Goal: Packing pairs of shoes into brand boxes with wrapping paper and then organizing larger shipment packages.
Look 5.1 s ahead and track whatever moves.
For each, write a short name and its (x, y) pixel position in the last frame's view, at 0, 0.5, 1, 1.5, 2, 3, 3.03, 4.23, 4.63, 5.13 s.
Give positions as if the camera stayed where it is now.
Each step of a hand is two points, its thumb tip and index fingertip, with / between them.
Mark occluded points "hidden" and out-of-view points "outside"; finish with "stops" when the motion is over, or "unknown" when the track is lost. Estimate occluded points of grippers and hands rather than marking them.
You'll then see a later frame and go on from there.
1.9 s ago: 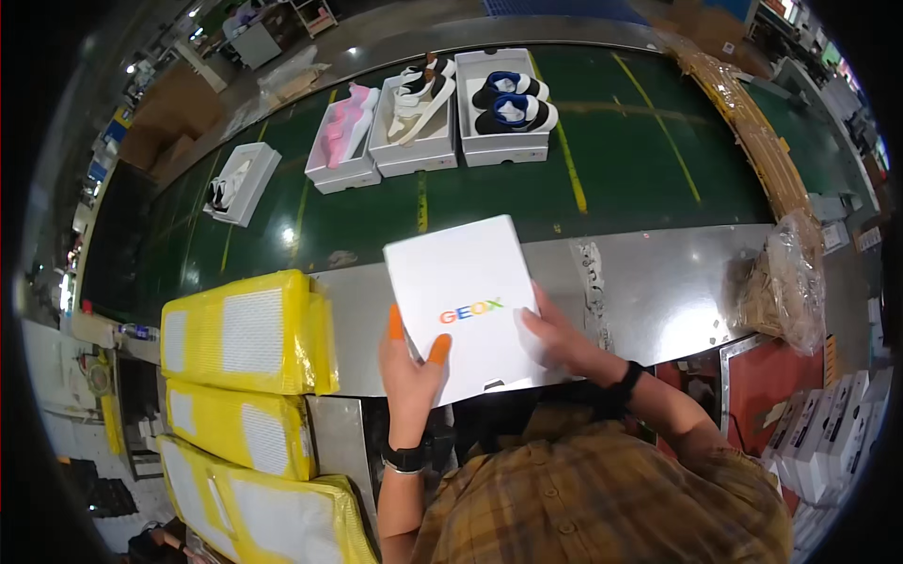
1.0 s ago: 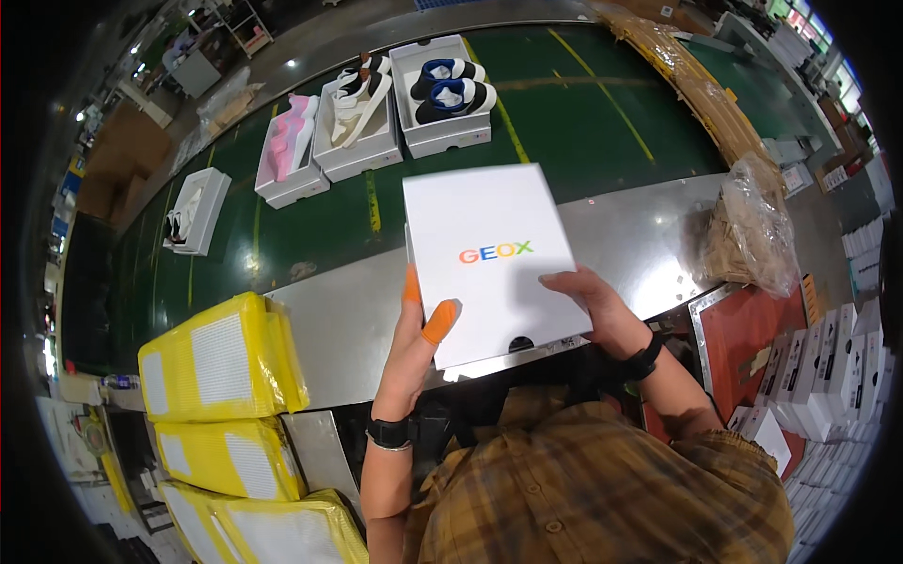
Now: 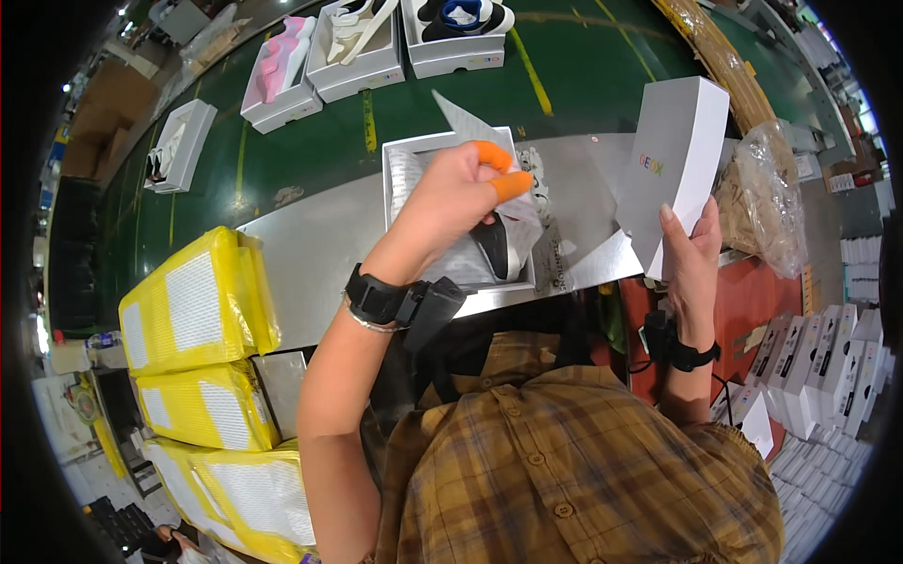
white GEOX box lid: (674, 169) (646, 178) (567, 172) (427, 205) (595, 226) (772, 486) (772, 486) hidden hidden hidden
white shoe box base: (459, 219) (459, 219) (459, 219) (486, 254) (526, 307) (751, 465) (751, 465) hidden hidden hidden
patterned wrapping paper: (480, 148) (523, 175) (432, 207) hidden hidden hidden hidden hidden hidden hidden
white shoe box base: (454, 28) (454, 28) (454, 28) (454, 28) (454, 28) (454, 28) (454, 28) (413, 186) (318, 204) (364, 200)
white GEOX box lid: (459, 65) (459, 65) (459, 65) (459, 65) (459, 65) (459, 65) (459, 65) (472, 323) (420, 252) (387, 213)
black sneaker with blue lining: outside outside outside outside outside outside outside (435, 194) (689, 96) (666, 184)
black sneaker with blue lining: (467, 20) (467, 20) (467, 20) (467, 20) (467, 20) (467, 20) (467, 20) (462, 271) (644, 152) (616, 217)
left hand: (520, 178)/(506, 176) (566, 244)/(554, 242) (378, 255)/(348, 226) (392, 235)/(368, 212) (433, 235)/(461, 223) (483, 112)/(476, 67) (473, 95)/(466, 57) (415, 325)/(411, 328) (356, 305)/(334, 296) (416, 313)/(397, 314)
right hand: (668, 207)/(678, 181) (652, 216)/(664, 185) (636, 206)/(588, 196) (489, 206)/(486, 195) (613, 293)/(595, 253) (724, 412)/(740, 396) (720, 400)/(734, 384) (470, 251)/(446, 233) (692, 202)/(711, 179) (470, 276)/(504, 193)

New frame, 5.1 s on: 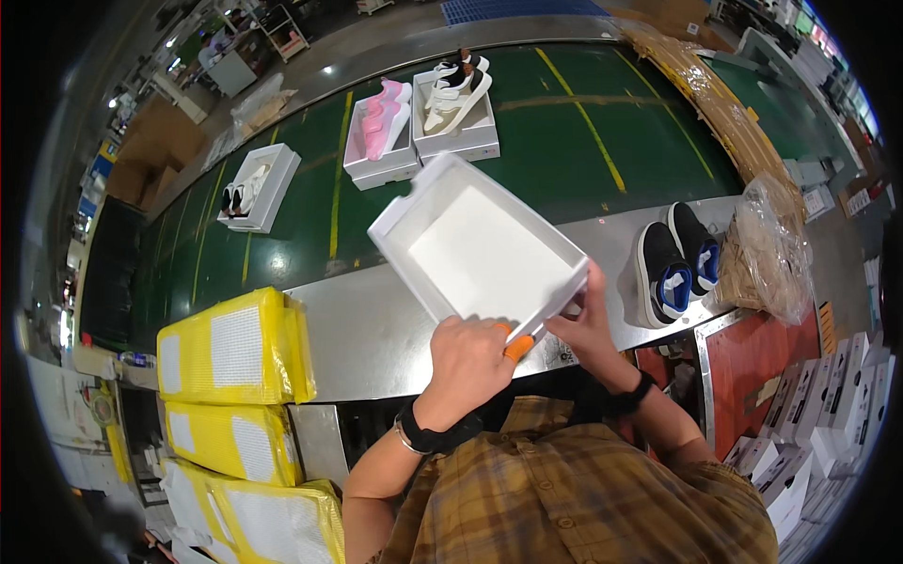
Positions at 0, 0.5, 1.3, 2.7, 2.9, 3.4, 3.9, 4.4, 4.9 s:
white shoe box base: (480, 254) (295, 300) (413, 283) (362, 310) stops
white GEOX box lid: (487, 268) (531, 277) (497, 297) stops
black sneaker with blue lining: (696, 245) (696, 245) (696, 245) (696, 245) (674, 250) (673, 168) (374, 323) hidden hidden
black sneaker with blue lining: (663, 274) (663, 274) (663, 274) (663, 274) (663, 274) (663, 274) (663, 274) (663, 274) (616, 285)
patterned wrapping paper: hidden hidden hidden (422, 299) (430, 305) (405, 311) (371, 306) (406, 265) (423, 266)
left hand: (519, 342)/(501, 344) (309, 343)/(323, 321) (379, 366)/(370, 342) (260, 361)/(259, 363) (267, 362)/(270, 365) (263, 365)/(255, 365) (298, 381)/(295, 363) (372, 339)/(361, 308) (396, 351)/(388, 332)
right hand: (551, 320)/(577, 255) (604, 314)/(617, 293) (467, 357)/(449, 347) (595, 225)/(604, 211) (676, 243)/(693, 212) (677, 185)/(690, 162) (381, 326)/(378, 309) (409, 316)/(410, 277) (599, 331)/(624, 320)

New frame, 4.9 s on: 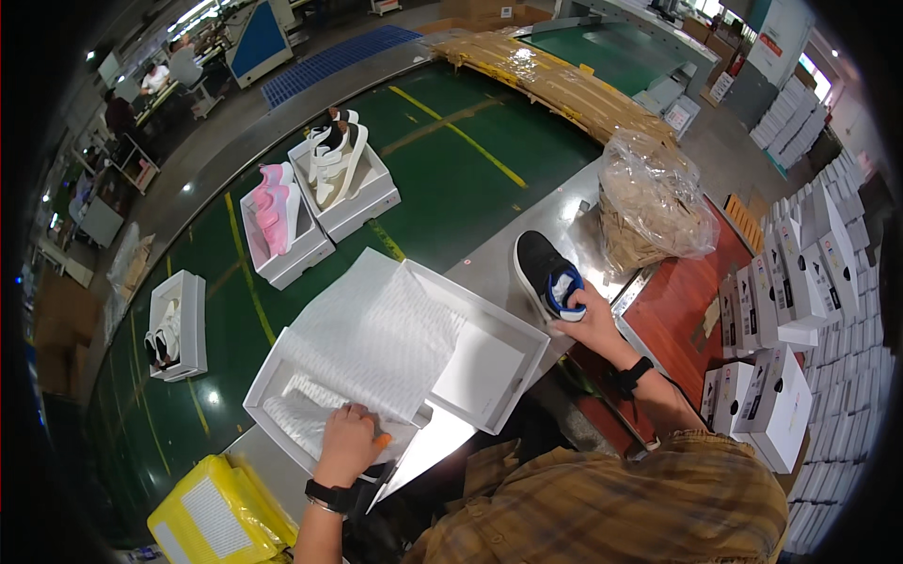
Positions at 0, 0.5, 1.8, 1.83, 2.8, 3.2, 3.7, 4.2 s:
black sneaker with blue lining: (547, 278) (310, 404) (340, 406) stops
patterned wrapping paper: (370, 345) (361, 358) (361, 358) (361, 358) (361, 358) (361, 358) (361, 358) (405, 319)
left hand: (389, 435)/(371, 422) (324, 445)/(289, 421) (326, 466)/(309, 458) (327, 469)/(309, 459) outside (317, 510)/(302, 496) (343, 479)/(310, 466) outside
right hand: (557, 325)/(573, 305) (406, 424)/(386, 383) (657, 195)/(660, 193) (658, 193)/(662, 192) (373, 467)/(371, 465) (409, 393)/(411, 391) (442, 362)/(423, 325) (417, 278)/(410, 283)

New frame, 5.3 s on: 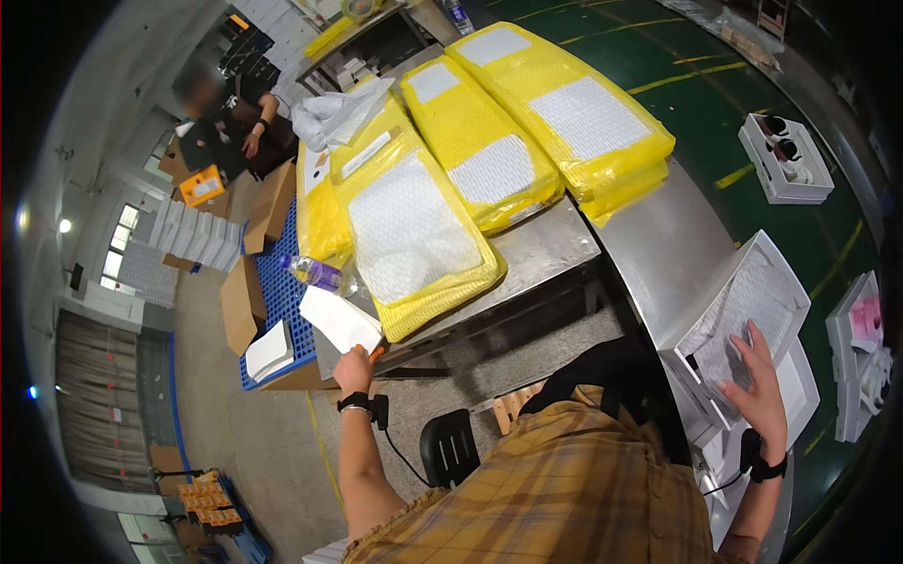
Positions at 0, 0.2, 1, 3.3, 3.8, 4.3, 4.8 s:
patterned wrapping paper: (736, 327) (739, 328) (768, 332) hidden hidden hidden hidden
white shoe box base: (855, 331) (855, 331) (855, 331) (855, 331) (829, 344) (750, 302) (726, 299)
white GEOX box lid: (839, 287) (839, 287) (839, 287) (839, 287) (833, 335) (781, 371) (735, 365)
pink sneaker: (864, 245) (864, 245) (864, 245) (864, 245) (869, 329) (810, 266) (761, 248)
pink sneaker: (869, 267) (869, 267) (869, 267) (869, 267) (858, 342) (794, 322) (741, 314)
small white paper sheet: (340, 321) (313, 337) hidden hidden hidden hidden hidden
left hand: (371, 355)/(363, 356) (307, 355)/(308, 358) (715, 347)/(761, 312) (715, 377)/(720, 368) (710, 338)/(715, 316) (699, 374)/(702, 353) (676, 358)/(676, 342)
right hand: (724, 391)/(736, 340) (730, 391)/(742, 344) (712, 393)/(732, 360) unknown

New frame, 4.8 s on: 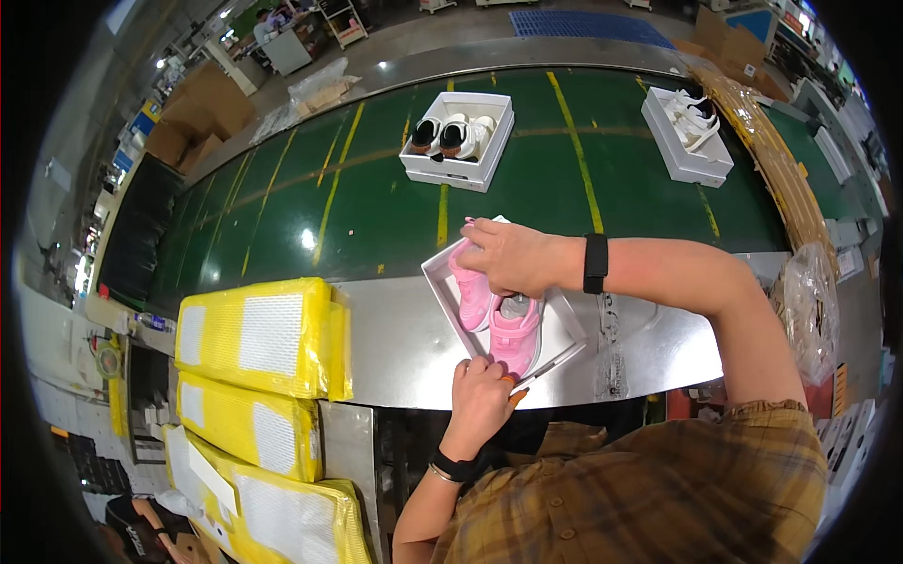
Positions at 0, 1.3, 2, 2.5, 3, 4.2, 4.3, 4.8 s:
white shoe box base: (504, 313) (546, 321) (477, 307) (487, 308) (363, 305) (421, 322) stops
white GEOX box lid: (550, 367) (555, 399) (530, 368) (550, 371) (601, 303) (582, 304) stops
pink sneaker: (470, 282) (546, 265) (718, 302) (715, 322) (715, 322) hidden hidden hidden
pink sneaker: (515, 331) (554, 337) (672, 308) (658, 326) stops
patterned wrapping paper: hidden hidden hidden hidden hidden (308, 424) (367, 389) (386, 378)
left hand: (524, 393)/(510, 389) (521, 398)/(517, 387) (518, 383)/(514, 380) (525, 383)/(518, 372) (374, 359)/(366, 347) (380, 411)/(371, 393) (297, 397)/(283, 380) (270, 425)/(272, 424)
right hand: (524, 289)/(513, 291) (599, 325)/(602, 326) (694, 346)/(716, 322) (560, 379)/(553, 295) (652, 355)/(655, 304) (427, 418)/(419, 382) (456, 351)/(458, 319) (533, 314)/(537, 289)

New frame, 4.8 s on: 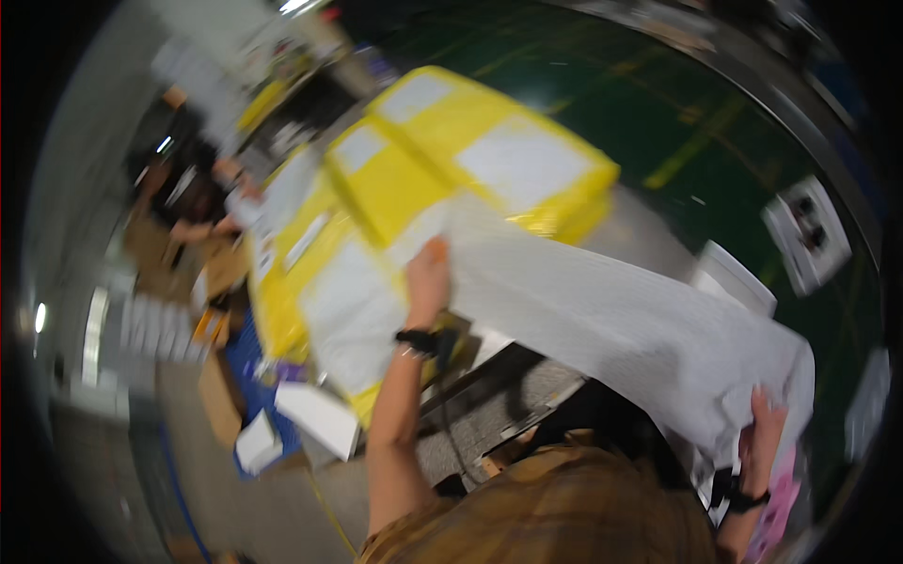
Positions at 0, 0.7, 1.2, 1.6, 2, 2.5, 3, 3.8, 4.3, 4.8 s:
white GEOX box lid: (771, 414) (771, 414) (771, 414) (771, 414) (771, 414) (771, 414) (771, 414) (771, 414) (777, 409) (670, 294)
pink sneaker: hidden (775, 501) (772, 370) (670, 311) (676, 299) (684, 285) hidden hidden hidden hidden
pink sneaker: (776, 510) (776, 510) (776, 510) (776, 510) (776, 510) (788, 479) (767, 290) (714, 299) (692, 302) hidden
patterned wrapping paper: (621, 321) (676, 328) (653, 300) (650, 284) (738, 335) (716, 349) (764, 357) (706, 300) (685, 296) hidden
left hand: (442, 247)/(439, 246) (543, 225)/(546, 233) (544, 226)/(546, 235) (573, 257)/(597, 267) (671, 372)/(693, 311) (671, 371)/(682, 348) (726, 293)/(736, 271) (714, 333)/(740, 302) (640, 359)/(672, 328) (640, 310)/(639, 262)
right hand: (753, 390)/(759, 372) (764, 519)/(784, 508) (790, 398)/(792, 374) (667, 315)/(672, 312) (723, 398)/(722, 366) (751, 501)/(760, 511) (733, 428)/(762, 402) (664, 364)/(672, 351) (758, 448)/(770, 423) (704, 331)/(701, 312)

